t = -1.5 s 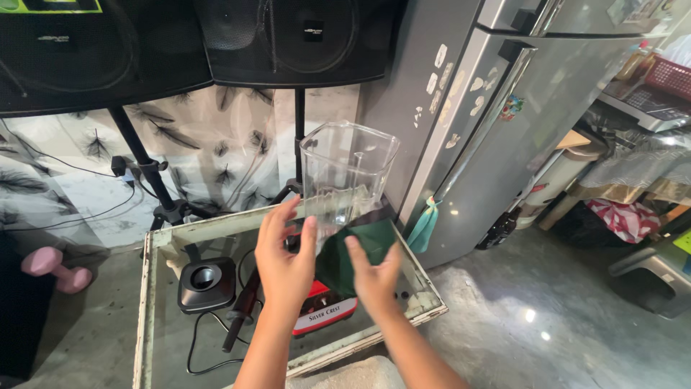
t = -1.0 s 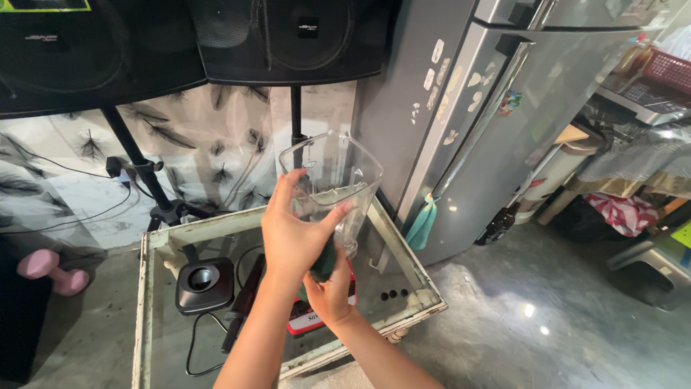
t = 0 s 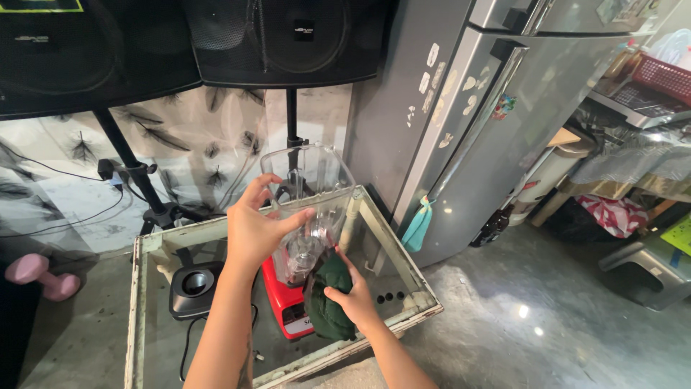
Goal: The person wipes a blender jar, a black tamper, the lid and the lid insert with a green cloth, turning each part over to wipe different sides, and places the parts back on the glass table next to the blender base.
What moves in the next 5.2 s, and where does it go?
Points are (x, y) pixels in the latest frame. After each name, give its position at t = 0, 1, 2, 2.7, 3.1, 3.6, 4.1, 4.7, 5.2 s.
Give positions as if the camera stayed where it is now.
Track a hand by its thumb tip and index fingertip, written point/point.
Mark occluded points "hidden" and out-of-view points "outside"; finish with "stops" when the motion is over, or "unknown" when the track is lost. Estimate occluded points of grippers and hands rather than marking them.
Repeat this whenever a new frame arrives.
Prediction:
dark green cloth: (328, 297) (326, 295) (344, 312) (336, 335) (330, 342) (322, 350) (304, 356) (337, 347) (372, 322)
black blender tamper: (236, 309) (236, 309) (236, 309) (236, 309) (233, 306) (227, 336) (294, 346) (337, 336) (359, 364)
left hand: (311, 212)/(281, 182) (312, 210)/(285, 182) (298, 253)/(240, 190) (234, 326)/(210, 316) (230, 347)/(222, 341) (238, 368)/(231, 368) outside/(281, 374) (327, 387)/(313, 369) outside
right hand: (325, 290)/(336, 248) (324, 288)/(331, 255) (342, 303)/(349, 279) (343, 325)/(345, 313) (342, 331)/(337, 314) (342, 335)/(329, 321) (328, 350)/(314, 324) (339, 334)/(345, 316) (377, 307)/(371, 300)

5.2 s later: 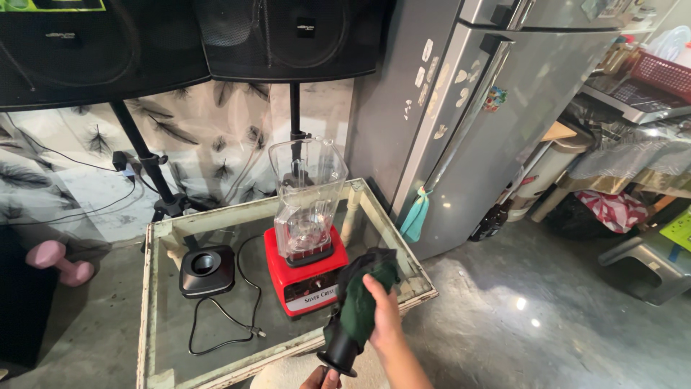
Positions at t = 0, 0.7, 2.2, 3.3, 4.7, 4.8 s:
dark green cloth: (363, 292) (352, 270) (325, 284) (354, 255) (328, 295) (331, 296)
black blender tamper: (349, 326) (341, 308) (326, 309) (340, 301) (320, 255) (322, 253)
left hand: (336, 364)/(336, 378) (324, 340)/(338, 357) (315, 309)/(329, 329) (334, 342)/(321, 334) (313, 314)/(312, 311) (314, 316)/(308, 304)
right hand: (368, 278)/(362, 273) (354, 252)/(351, 248) (323, 279)/(326, 264) (358, 236)/(362, 230) (327, 289)/(326, 279) (328, 292)/(327, 284)

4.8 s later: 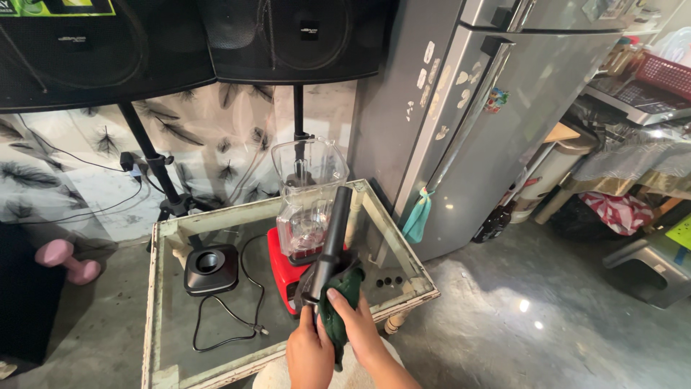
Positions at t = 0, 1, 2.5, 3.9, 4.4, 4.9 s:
dark green cloth: (338, 296) (342, 307) (346, 307) (348, 341) (351, 305) (353, 323)
black blender tamper: (329, 253) (322, 270) (303, 277) (307, 280) (305, 272) (313, 268)
left hand: (321, 316)/(314, 304) (327, 296)/(314, 275) (319, 280)/(321, 275) (315, 282)/(325, 284) (334, 286)/(313, 272) (335, 294)/(331, 277)
right hand: (334, 292)/(334, 284) (317, 329)/(342, 282) (326, 325)/(337, 292) (328, 342)/(324, 315) (331, 322)/(341, 300) (330, 329)/(333, 304)

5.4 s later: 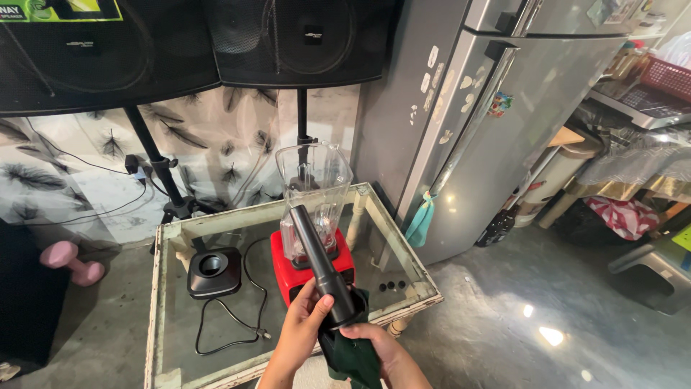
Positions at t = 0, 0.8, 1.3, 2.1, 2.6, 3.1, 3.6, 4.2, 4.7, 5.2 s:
dark green cloth: (351, 352) (374, 293) (402, 276) (418, 261) (401, 255) (363, 278) (356, 292) (364, 299) stops
black blender tamper: (327, 272) (356, 283) (374, 306) (373, 300) (366, 293) (361, 269) (365, 268) (374, 269) stops
left hand: (331, 296)/(335, 276) (354, 319)/(342, 281) (372, 339)/(360, 294) (364, 346)/(343, 293) (362, 335)/(333, 287) (339, 312)/(326, 285) (337, 308)/(330, 285) (351, 333)/(334, 285) (349, 320)/(326, 285) (354, 330)/(339, 286)
right hand: (348, 329)/(338, 338) (378, 290)/(362, 286) (395, 273)/(401, 258) (422, 255)/(431, 245) (393, 282)/(401, 241) (357, 295)/(361, 272) (360, 296)/(368, 263) (357, 299)/(361, 279) (366, 301)/(364, 281) (361, 299)/(365, 277)

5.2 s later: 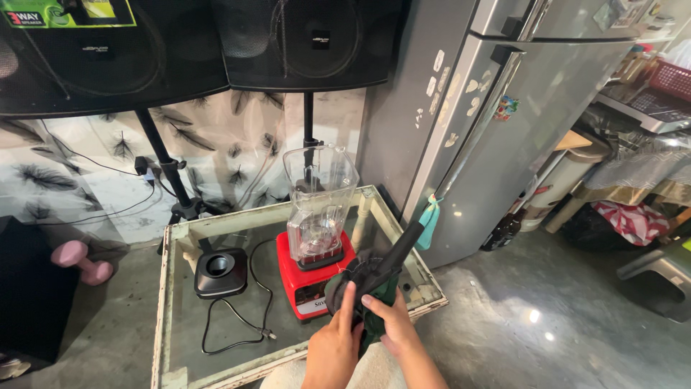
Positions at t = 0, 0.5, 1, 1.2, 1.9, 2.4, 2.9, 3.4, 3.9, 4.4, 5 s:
dark green cloth: (373, 299) (369, 301) (369, 300) (369, 296) (376, 287) (384, 284) (387, 286) (391, 265) (353, 290) (377, 239) (344, 280)
black blender tamper: (383, 270) (379, 275) (377, 273) (378, 273) (360, 318) (361, 319) (366, 320) (360, 307) (348, 280) (351, 291) (337, 283)
left hand: (359, 329)/(344, 286) (362, 324)/(333, 282) (359, 324)/(329, 283) (358, 330)/(336, 284) (352, 349)/(343, 309) (344, 357)/(334, 322) (347, 362)/(340, 322) (343, 349)/(332, 318) (332, 325)/(327, 300) (339, 331)/(329, 302) (319, 318)/(316, 296)
right hand: (366, 298)/(370, 278) (367, 298)/(367, 282) (367, 298)/(365, 282) (365, 297)/(367, 281) (379, 274)/(383, 266) (389, 265)/(394, 257) (403, 258)/(398, 266) (386, 266)/(392, 252) (351, 311)/(349, 289) (371, 264)/(369, 246) (336, 322)/(329, 302)

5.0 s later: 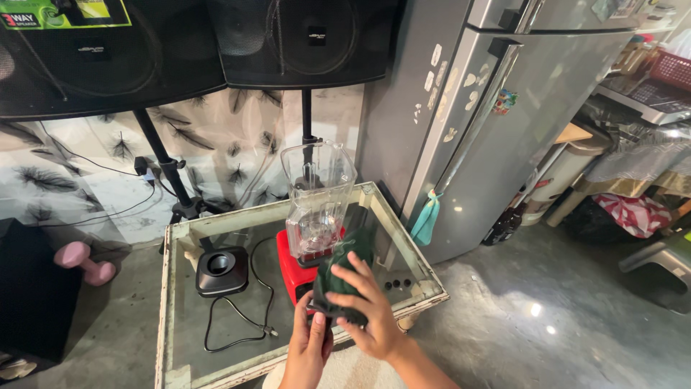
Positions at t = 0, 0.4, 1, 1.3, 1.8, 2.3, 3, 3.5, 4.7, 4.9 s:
dark green cloth: (343, 277) (346, 270) (377, 233) (358, 266) (346, 271) (367, 243) (365, 252) (374, 260) (349, 296) (350, 299)
black blender tamper: (337, 279) (337, 281) (351, 288) (341, 292) (337, 290) (345, 291) (346, 291) (361, 297) (346, 274) (350, 275)
left hand: (320, 315)/(317, 292) (337, 323)/(313, 298) (352, 340)/(323, 302) (345, 332)/(314, 294) (321, 326)/(326, 302) (327, 327)/(334, 309) (340, 329)/(327, 306) (318, 337)/(349, 336) (308, 309)/(340, 307) (315, 308)/(338, 298)
right hand: (336, 318)/(329, 299) (340, 305)/(333, 291) (365, 261)/(361, 248) (342, 305)/(340, 293) (342, 312)/(337, 296) (358, 264)/(355, 250) (358, 270)/(356, 250) (391, 238)/(392, 232) (346, 303)/(340, 275) (349, 301)/(364, 262)

